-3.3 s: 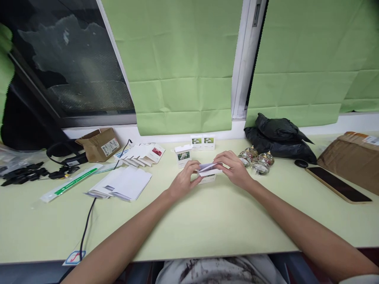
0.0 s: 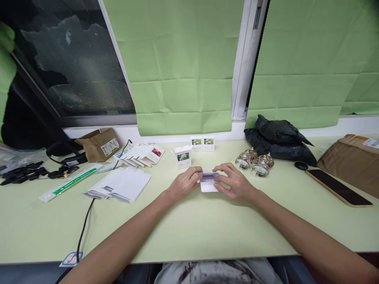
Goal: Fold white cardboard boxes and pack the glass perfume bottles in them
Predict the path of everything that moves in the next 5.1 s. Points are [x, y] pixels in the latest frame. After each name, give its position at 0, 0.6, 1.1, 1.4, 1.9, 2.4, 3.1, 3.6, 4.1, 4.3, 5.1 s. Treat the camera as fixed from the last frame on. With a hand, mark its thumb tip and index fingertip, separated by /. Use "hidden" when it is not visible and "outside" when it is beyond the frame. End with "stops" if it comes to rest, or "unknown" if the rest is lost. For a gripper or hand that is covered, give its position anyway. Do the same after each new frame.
white cardboard box with flower picture: [208, 181] [209, 179] [206, 171] [207, 174] [209, 174] [212, 166] [207, 155] stops
clear glass perfume bottle: [243, 162] [243, 162] [243, 162] [243, 162] [243, 162] [243, 162] [243, 162] [243, 162] [241, 161] [240, 161] [230, 153]
left hand: [201, 181]/[201, 180] [201, 180]/[200, 178] [201, 176]/[198, 169] [202, 174]/[199, 165] [204, 176]/[197, 158] [185, 161]/[170, 157] [182, 166]/[176, 158] [183, 167]/[177, 158] [184, 170]/[175, 157] stops
right hand: [217, 185]/[215, 184] [215, 192]/[217, 182] [220, 179]/[220, 165] [217, 176]/[219, 162] [216, 174]/[220, 158] [219, 170]/[219, 160] [213, 161]/[212, 156] [215, 163]/[217, 150] [244, 153]/[245, 149] [243, 154]/[245, 154] [235, 151]/[232, 146]

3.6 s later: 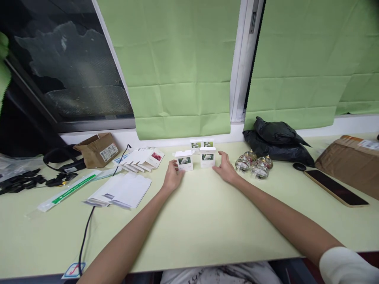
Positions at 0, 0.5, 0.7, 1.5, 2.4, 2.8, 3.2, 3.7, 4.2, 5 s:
clear glass perfume bottle: [243, 164] [241, 164] [241, 164] [230, 157] [208, 186] stops
left hand: [184, 171]/[178, 162] [184, 174]/[175, 161] [184, 174]/[175, 161] [185, 175]/[176, 164] [210, 190]/[207, 183] [210, 188]/[207, 185] [208, 188]/[206, 185] [207, 186]/[204, 184] stops
right hand: [215, 166]/[217, 153] [244, 156]/[245, 152] [243, 157]/[245, 157] [235, 154]/[232, 149] [211, 180]/[210, 176] [217, 174]/[213, 168] [233, 169]/[234, 163] [245, 174]/[241, 167] [242, 174]/[239, 172] [222, 178]/[223, 179]

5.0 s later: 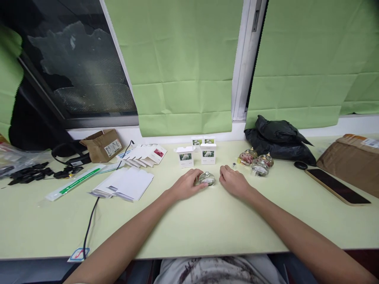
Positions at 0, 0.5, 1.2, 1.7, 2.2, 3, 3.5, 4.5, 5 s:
left hand: [207, 184]/[203, 178] [207, 185]/[203, 180] [208, 185]/[201, 182] [208, 185]/[201, 182] [208, 185]/[201, 182] [208, 185]/[201, 182] [208, 185]/[199, 183] [206, 177]/[205, 176] [207, 178]/[205, 178]
right hand: [222, 175]/[223, 176] [220, 174]/[223, 176] [219, 175]/[222, 176] [220, 174]/[221, 176] [219, 172]/[222, 176] [217, 171]/[220, 175] [216, 170]/[220, 175] [215, 169]/[217, 169] [215, 170]/[216, 171]

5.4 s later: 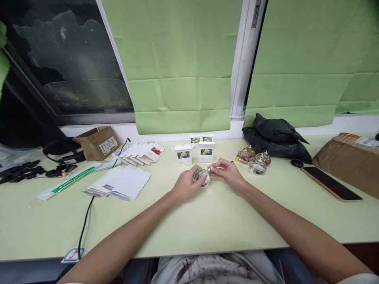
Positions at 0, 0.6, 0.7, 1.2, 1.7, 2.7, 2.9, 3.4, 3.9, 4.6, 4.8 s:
small metallic bottle cap: [233, 162] [233, 162] [233, 162] [233, 162] [233, 162] [233, 162] [233, 162] [229, 162] [225, 162] [206, 169] [206, 169]
right hand: [213, 168]/[215, 169] [213, 171]/[215, 171] [213, 170]/[215, 170] [213, 170]/[216, 171] [212, 168]/[212, 162] [207, 171]/[210, 170] [208, 172]/[208, 171] [230, 165]/[230, 157] [226, 165]/[225, 162] [210, 170]/[204, 166] [210, 171]/[204, 167]

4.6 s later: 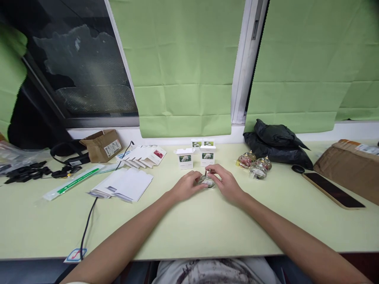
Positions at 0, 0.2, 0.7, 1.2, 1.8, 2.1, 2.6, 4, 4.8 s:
clear glass perfume bottle: [207, 181] [207, 182] [206, 182] [206, 182] [206, 182] [202, 180] [194, 173] stops
clear glass perfume bottle: [258, 172] [258, 172] [258, 172] [258, 172] [258, 172] [258, 172] [258, 172] [236, 168] [213, 185]
small metallic bottle cap: [207, 173] [208, 173] [207, 173] [207, 175] [207, 174] [201, 172] [193, 166] hidden [193, 166]
left hand: [207, 185]/[201, 184] [207, 185]/[200, 184] [207, 185]/[200, 184] [207, 185]/[200, 184] [207, 185]/[200, 184] [201, 181]/[196, 180] [192, 175]/[189, 173] [195, 174]/[194, 170] [210, 192]/[204, 187]
right hand: [211, 174]/[206, 170] [211, 175]/[206, 171] [211, 177]/[206, 172] [211, 179]/[205, 172] [210, 180]/[207, 170] [211, 183]/[208, 172] [218, 174]/[216, 176] [236, 160]/[234, 161] [209, 180]/[208, 177]

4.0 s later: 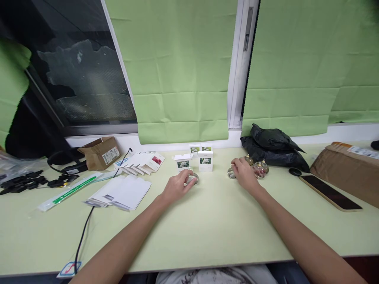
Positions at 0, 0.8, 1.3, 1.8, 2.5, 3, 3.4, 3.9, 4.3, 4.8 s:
clear glass perfume bottle: [234, 173] [211, 190] stops
left hand: [194, 179]/[192, 176] [209, 198]/[203, 193] stops
right hand: [234, 165]/[232, 166] [208, 186]/[207, 183] [233, 168]/[235, 168] unknown

